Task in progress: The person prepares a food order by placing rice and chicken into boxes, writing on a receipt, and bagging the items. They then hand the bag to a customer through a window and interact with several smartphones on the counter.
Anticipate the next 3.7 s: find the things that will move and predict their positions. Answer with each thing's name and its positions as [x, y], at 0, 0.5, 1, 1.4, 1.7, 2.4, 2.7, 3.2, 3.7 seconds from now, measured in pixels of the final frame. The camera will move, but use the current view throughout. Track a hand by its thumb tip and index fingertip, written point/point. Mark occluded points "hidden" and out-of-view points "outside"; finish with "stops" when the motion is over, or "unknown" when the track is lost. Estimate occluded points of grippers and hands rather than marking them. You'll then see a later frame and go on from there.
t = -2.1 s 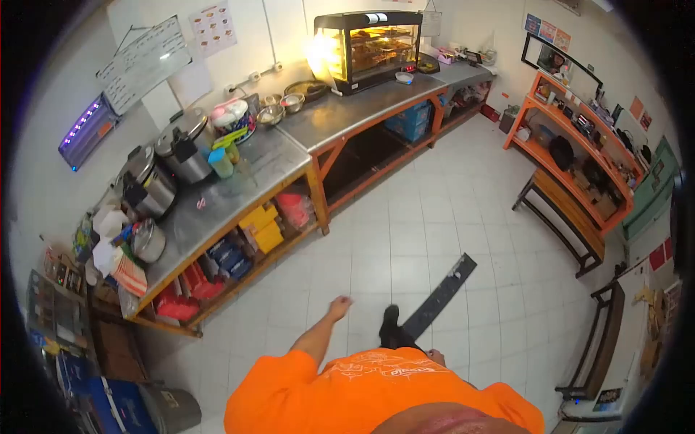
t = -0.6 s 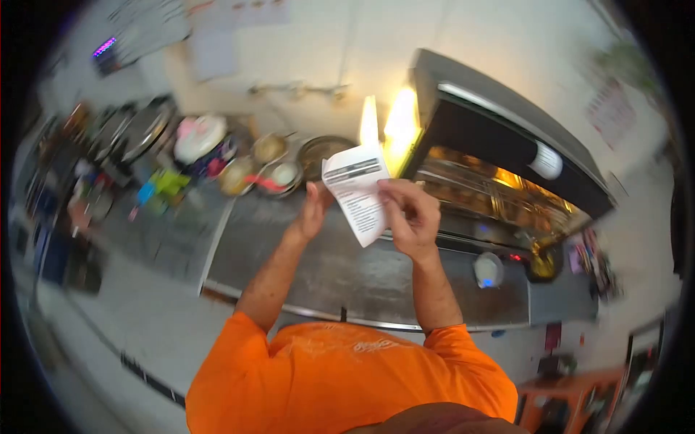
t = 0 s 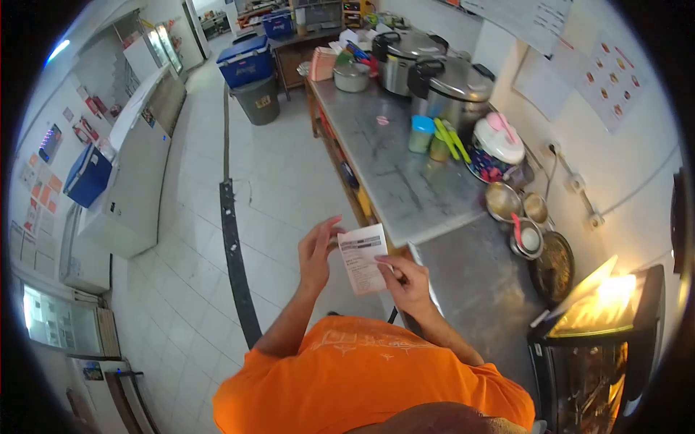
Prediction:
white printed receipt: [364, 258] [287, 132] [270, 59] [288, 44] [299, 44] [311, 45] [310, 44] [311, 36] [333, 6]
red and white takeout box: hidden [389, 31] [389, 31] [389, 31] [400, 37] [399, 37] [403, 39] [403, 26] [376, 24]
left hand: [333, 228]/[343, 219] [287, 140]/[289, 125] [272, 60]/[272, 59] [291, 45]/[291, 46] [301, 45]/[302, 46] [314, 46]/[314, 48] [312, 45]/[312, 45] [312, 38]/[313, 36] [332, 11]/[335, 4]
right hand: [387, 268]/[382, 256] [298, 143]/[297, 138] [340, 19]/[341, 21] [402, 37]/[404, 39] [409, 50]/[412, 52] [404, 47]/[407, 49] [409, 48]/[413, 51] [410, 34]/[412, 37] [386, 16]/[393, 17]

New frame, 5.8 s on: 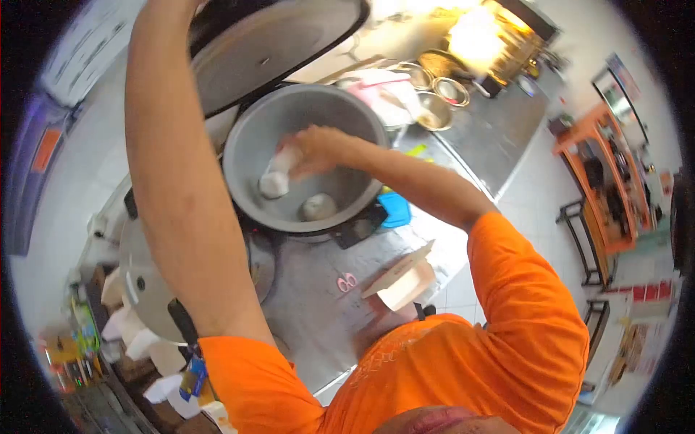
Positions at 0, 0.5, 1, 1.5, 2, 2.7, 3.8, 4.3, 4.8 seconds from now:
white printed receipt: hidden [333, 303] [442, 255] [492, 162] [510, 116] [554, 75] [552, 52] [576, 91] [582, 109]
red and white takeout box: [402, 282] [402, 282] [470, 244] [538, 172] [514, 107] [526, 93] [526, 93] [526, 93] [535, 92]
wrapped rice ball: hidden [463, 275] [478, 268] [494, 180] [529, 98] stops

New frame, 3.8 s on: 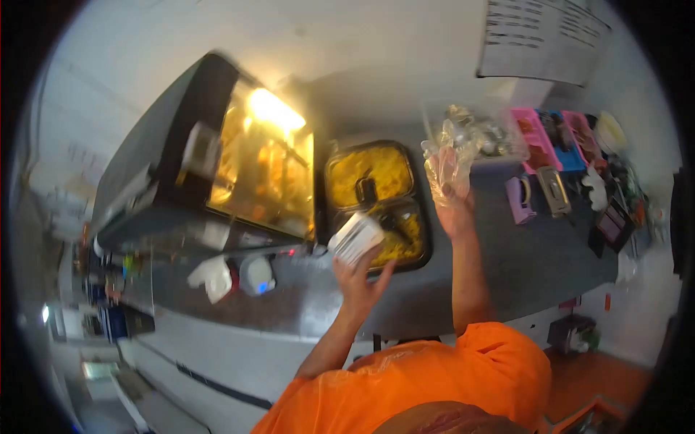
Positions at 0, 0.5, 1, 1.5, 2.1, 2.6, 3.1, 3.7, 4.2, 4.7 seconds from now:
white printed receipt: [356, 239] [231, 368] [159, 351] [123, 313] [122, 285] [128, 283] [133, 286] [140, 285] [143, 289] [143, 281]
red and white takeout box: [214, 278] [214, 278] [203, 288] [194, 289] [194, 289] [194, 289] [194, 289] [194, 289] [194, 289] [223, 283]
sliding glass door of the food warmer: [169, 237] [169, 237] [169, 237] [156, 241] [150, 257] [151, 263] [151, 263] [151, 263] [159, 254] [187, 220]
fried chicken piece: hidden hidden hidden hidden hidden hidden [176, 241] [209, 282] stops
left hand: [387, 263]/[375, 250] [246, 381]/[244, 379] [169, 352]/[159, 347] [130, 317]/[118, 307] [126, 295]/[120, 278] [133, 294]/[126, 277] [138, 295]/[131, 280] [144, 295]/[139, 277] [147, 299]/[143, 283] [151, 291]/[146, 278]
right hand: [445, 183]/[448, 155] [217, 347]/[216, 329] [179, 312]/[184, 309] [138, 257]/[144, 253] [155, 256]/[164, 259] [167, 237]/[175, 232] [169, 238]/[174, 230] [201, 273]/[202, 265] [152, 266]/[152, 262] [227, 278]/[236, 275]

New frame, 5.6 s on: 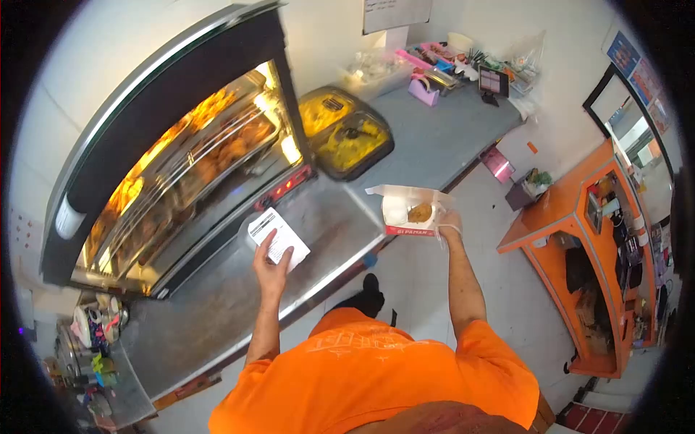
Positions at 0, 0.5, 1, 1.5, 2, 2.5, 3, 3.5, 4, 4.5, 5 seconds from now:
white printed receipt: [278, 239] [373, 106] [391, 84] [397, 82] [396, 84] [389, 101] [404, 173] [425, 165] [420, 154] stops
red and white takeout box: [410, 212] [421, 147] [421, 147] [421, 147] [421, 147] [421, 147] [424, 144] [423, 152] [429, 147] stops
small clear packet of greens: hidden hidden [382, 65] [409, 50] [411, 76] [439, 59] [433, 154] stops
red sauce packet: hidden hidden [418, 67] [418, 67] [415, 73] [435, 54] [425, 154] stops
left hand: [291, 250]/[275, 231] [386, 122]/[370, 101] [401, 91]/[382, 83] [404, 88]/[388, 81] [404, 90]/[388, 84] [397, 107]/[380, 101] [410, 180]/[393, 170] [427, 168]/[408, 157] [435, 99]/[432, 103] [424, 87]/[412, 91] [249, 212]/[248, 230]
right hand: [435, 210]/[439, 215] [442, 115]/[444, 118] [389, 62]/[385, 62] [411, 47]/[409, 48] [414, 71]/[411, 71] [441, 51]/[431, 51] [435, 132]/[436, 129] [443, 143]/[445, 147] [438, 81]/[438, 80] [410, 72]/[405, 69] [404, 116]/[398, 116]

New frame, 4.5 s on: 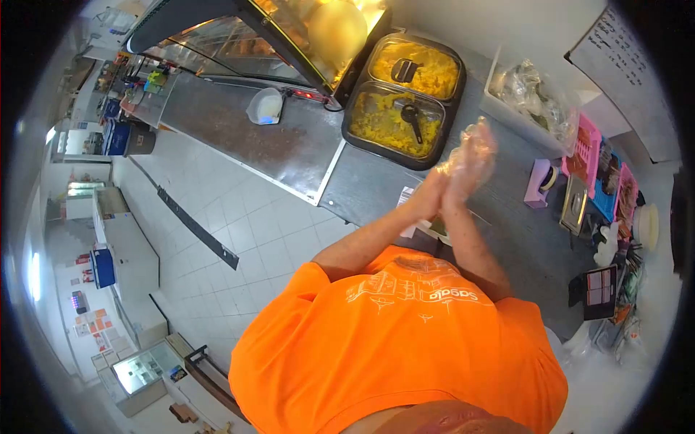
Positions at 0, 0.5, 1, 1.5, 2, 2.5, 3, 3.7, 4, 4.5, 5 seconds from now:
white printed receipt: [407, 208] [407, 208] [407, 208] [454, 264] [521, 261] [520, 253] stops
blue pen: hidden hidden hidden hidden [602, 293] [521, 274] [510, 278] [515, 276] [516, 282] [522, 255] [514, 241]
left hand: [442, 171]/[461, 157] [266, 89]/[259, 99] [381, 203]/[385, 191] [437, 286]/[443, 268] [516, 270]/[523, 252] [512, 275]/[525, 249] unknown
right hand: [467, 135]/[479, 125] [405, 163]/[405, 155] [496, 226]/[503, 224] [598, 242]/[600, 246] [616, 298]/[614, 295] [528, 269]/[525, 265] [520, 270]/[517, 270] [525, 270]/[522, 270] [526, 275]/[519, 273] [523, 261]/[527, 249] [459, 244]/[464, 235]

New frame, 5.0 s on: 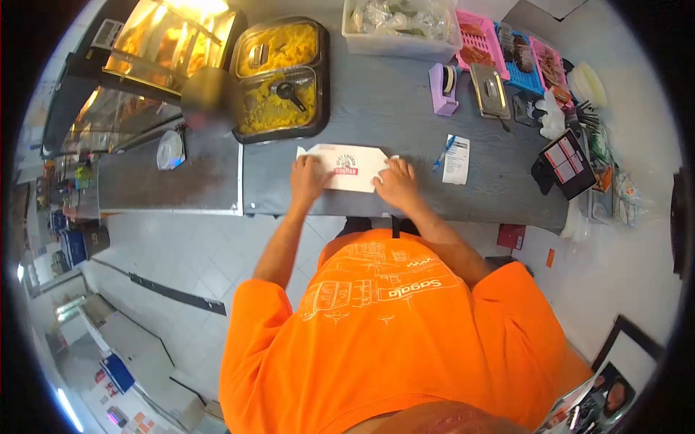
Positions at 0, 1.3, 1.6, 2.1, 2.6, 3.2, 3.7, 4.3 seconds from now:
red and white takeout box: [346, 168] [349, 171] [355, 168] [370, 166] [376, 136] [384, 166] [404, 160] [407, 162]
left hand: [331, 172]/[314, 160] [321, 178]/[333, 144] [332, 189]/[354, 169] [366, 192]/[371, 167] [382, 161]/[374, 126] [384, 169]/[377, 145] [408, 155]/[393, 141] [470, 190]/[472, 186]
right hand: [378, 181]/[380, 170] [371, 180]/[369, 159] [381, 186]/[374, 174] [451, 107]/[457, 100] [453, 117]/[454, 121] [401, 173]/[412, 176] [548, 183]/[554, 187] [515, 180]/[509, 184]

